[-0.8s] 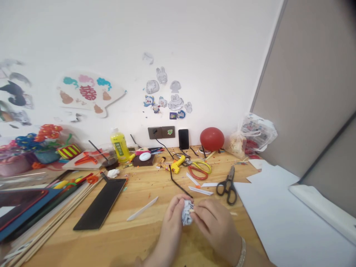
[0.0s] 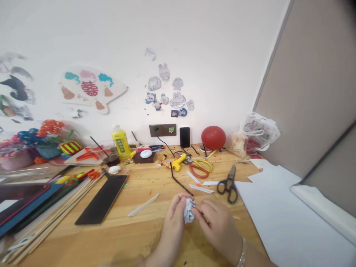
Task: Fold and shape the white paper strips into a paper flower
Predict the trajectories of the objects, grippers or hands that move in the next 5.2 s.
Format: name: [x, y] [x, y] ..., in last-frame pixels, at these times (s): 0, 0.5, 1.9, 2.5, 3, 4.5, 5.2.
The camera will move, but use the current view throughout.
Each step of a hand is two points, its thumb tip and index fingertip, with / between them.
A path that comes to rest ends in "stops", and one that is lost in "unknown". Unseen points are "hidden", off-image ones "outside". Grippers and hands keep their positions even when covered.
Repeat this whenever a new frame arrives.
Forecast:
white paper flower: [189, 210] [190, 211] [187, 208] [190, 212] [193, 217] [195, 221] [189, 213]
thin wooden stick: hidden hidden [198, 197] [197, 208] [198, 211] hidden [198, 210]
left hand: [185, 198]/[190, 201] [187, 199]/[191, 201] [183, 193]/[188, 195] [188, 196]/[192, 200] [193, 201]/[196, 204] [195, 204]/[196, 197] [188, 197]/[191, 196]
right hand: [195, 208]/[194, 216] [194, 210]/[194, 204] [204, 200]/[197, 204] [200, 208]/[196, 208] [199, 213]/[198, 212] [195, 207]/[208, 224] [199, 209]/[196, 212]

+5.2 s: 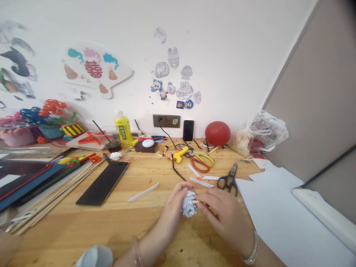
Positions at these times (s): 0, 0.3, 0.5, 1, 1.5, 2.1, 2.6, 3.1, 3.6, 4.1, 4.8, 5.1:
white paper flower: [189, 204] [191, 206] [192, 207] [193, 208] [193, 208] [193, 208] [193, 207] [189, 195] [190, 199] stops
thin wooden stick: [199, 202] [201, 204] [201, 205] [201, 207] hidden hidden [203, 201] [205, 184] [200, 195] [202, 197] [203, 195] [205, 202]
left hand: [189, 188]/[192, 188] [191, 192]/[194, 191] [192, 193]/[194, 192] [193, 195]/[195, 194] [193, 195]/[196, 195] [193, 195]/[195, 195] [193, 193]/[196, 194] [182, 182]/[191, 182] [188, 189]/[193, 186] [187, 190]/[193, 186] stops
right hand: [200, 202]/[196, 204] [199, 205]/[199, 202] [196, 208]/[200, 206] [197, 209]/[204, 213] [196, 205]/[203, 212] [197, 203]/[201, 208] [207, 193]/[205, 206] [210, 185]/[209, 200] [204, 195]/[201, 200] [203, 197]/[200, 199] [198, 198]/[197, 197] [202, 200]/[202, 198]

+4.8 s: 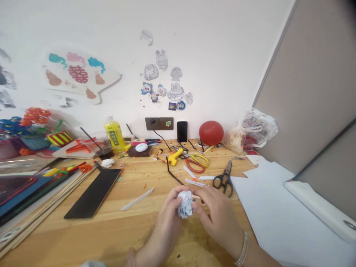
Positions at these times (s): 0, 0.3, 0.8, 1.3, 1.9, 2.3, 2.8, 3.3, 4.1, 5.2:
white paper flower: [185, 204] [186, 204] [185, 204] [185, 205] [187, 205] [188, 207] [184, 203] [185, 204] [187, 203] [187, 196]
thin wooden stick: [198, 197] [200, 204] [197, 201] [198, 197] [199, 194] [201, 195] [199, 200] [202, 203] hidden [200, 196]
left hand: [183, 196]/[188, 191] [183, 196]/[188, 191] [183, 196]/[188, 191] [184, 196]/[187, 191] [183, 197]/[189, 193] [184, 198]/[190, 194] [182, 194]/[187, 189] [182, 196]/[187, 191] [183, 196]/[188, 191] [181, 190]/[185, 183]
right hand: [193, 201]/[192, 199] [196, 203]/[197, 200] [194, 201]/[195, 194] [197, 201]/[194, 204] [196, 199]/[195, 196] [193, 198]/[194, 198] [198, 200]/[196, 203] [193, 201]/[197, 209] [196, 195]/[198, 207] [198, 196]/[193, 196]

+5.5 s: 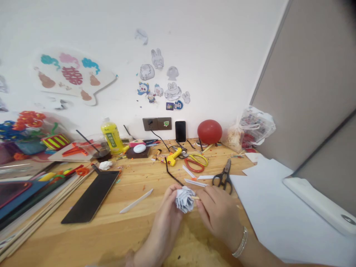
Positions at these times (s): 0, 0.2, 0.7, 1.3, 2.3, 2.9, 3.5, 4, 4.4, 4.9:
left hand: [178, 190]/[181, 190] [180, 190]/[182, 192] [183, 191]/[183, 193] [181, 190]/[183, 193] [184, 194]/[186, 195] [184, 194]/[185, 195] [184, 195]/[186, 197] [181, 190]/[182, 192] stops
right hand: [198, 199]/[195, 199] [195, 199]/[197, 202] [193, 201]/[197, 204] [197, 201]/[195, 202] [197, 200]/[200, 210] [194, 197]/[200, 211] [193, 200]/[207, 212] [199, 194]/[197, 203] [198, 199]/[195, 199] [199, 200]/[195, 199]

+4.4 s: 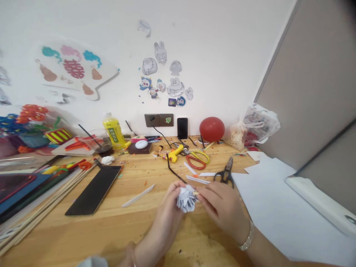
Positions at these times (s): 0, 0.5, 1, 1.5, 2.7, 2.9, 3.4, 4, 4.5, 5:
white paper flower: [187, 199] [188, 201] [189, 203] [191, 204] [192, 206] [192, 205] [188, 202] stops
thin wooden stick: [197, 194] [198, 195] [198, 196] [198, 194] [206, 195] [207, 196] [199, 196] [206, 198] [206, 197] [202, 192]
left hand: [182, 187]/[184, 189] [184, 188]/[185, 189] [186, 190]/[187, 191] [188, 191]/[189, 193] [190, 194]/[191, 195] [190, 193]/[191, 195] [185, 190]/[187, 190] [186, 190]/[189, 191] [188, 192]/[189, 193] [186, 189]/[188, 191]
right hand: [200, 195]/[196, 196] [201, 196]/[197, 195] [196, 199]/[195, 195] [199, 193]/[194, 193] [199, 192]/[195, 184] [201, 190]/[197, 184] [203, 196]/[198, 200] [194, 196]/[200, 204] [199, 193]/[203, 204] [204, 185]/[204, 196]

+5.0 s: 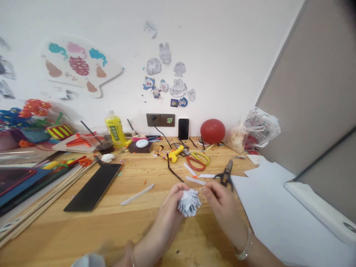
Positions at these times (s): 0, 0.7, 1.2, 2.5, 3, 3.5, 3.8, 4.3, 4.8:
white paper flower: [189, 202] [186, 201] [186, 201] [186, 200] [187, 202] [186, 198] [185, 191] [190, 194] [181, 190]
thin wooden stick: [202, 193] [198, 198] [197, 197] [196, 198] [197, 196] [198, 194] [197, 189] [197, 183] [195, 189]
left hand: [186, 190]/[188, 191] [184, 188]/[185, 189] [184, 190]/[186, 190] [182, 188]/[185, 189] [184, 191]/[186, 191] [182, 186]/[185, 182] [177, 182]/[184, 178] [183, 187]/[186, 181] [172, 181]/[177, 179]
right hand: [204, 186]/[203, 197] [196, 201]/[194, 200] [195, 198]/[199, 210] [194, 203]/[197, 206] [195, 201]/[200, 211] [208, 188]/[198, 199] [200, 191]/[190, 186] [204, 189]/[193, 185] [197, 195]/[189, 186]

